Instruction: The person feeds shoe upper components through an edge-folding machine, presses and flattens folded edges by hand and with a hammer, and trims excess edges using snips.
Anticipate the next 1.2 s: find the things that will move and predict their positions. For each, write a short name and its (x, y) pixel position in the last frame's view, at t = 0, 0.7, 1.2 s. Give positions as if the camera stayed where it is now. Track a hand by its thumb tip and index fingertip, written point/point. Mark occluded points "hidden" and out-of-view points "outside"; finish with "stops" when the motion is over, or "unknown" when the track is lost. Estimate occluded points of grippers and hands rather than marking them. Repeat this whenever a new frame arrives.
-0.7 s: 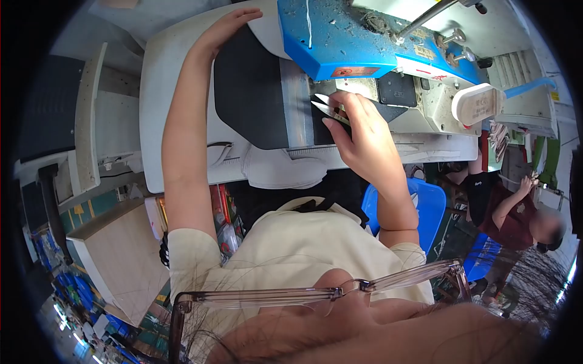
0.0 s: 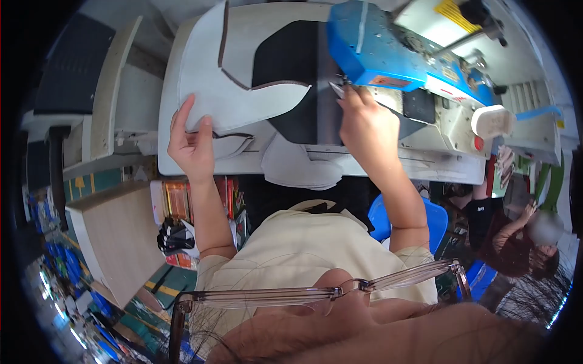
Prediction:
metal thread snips: (340, 91) (389, 150) (364, 121)
white shoe upper piece with dark edge: (215, 93) (201, 143) (201, 143)
white shoe upper piece: (297, 165) (311, 172) (344, 136)
left hand: (207, 118)/(190, 97) (297, 146)/(295, 135) (333, 121)/(345, 96)
right hand: (348, 107)/(348, 89) (370, 147)/(379, 130) (351, 123)/(359, 108)

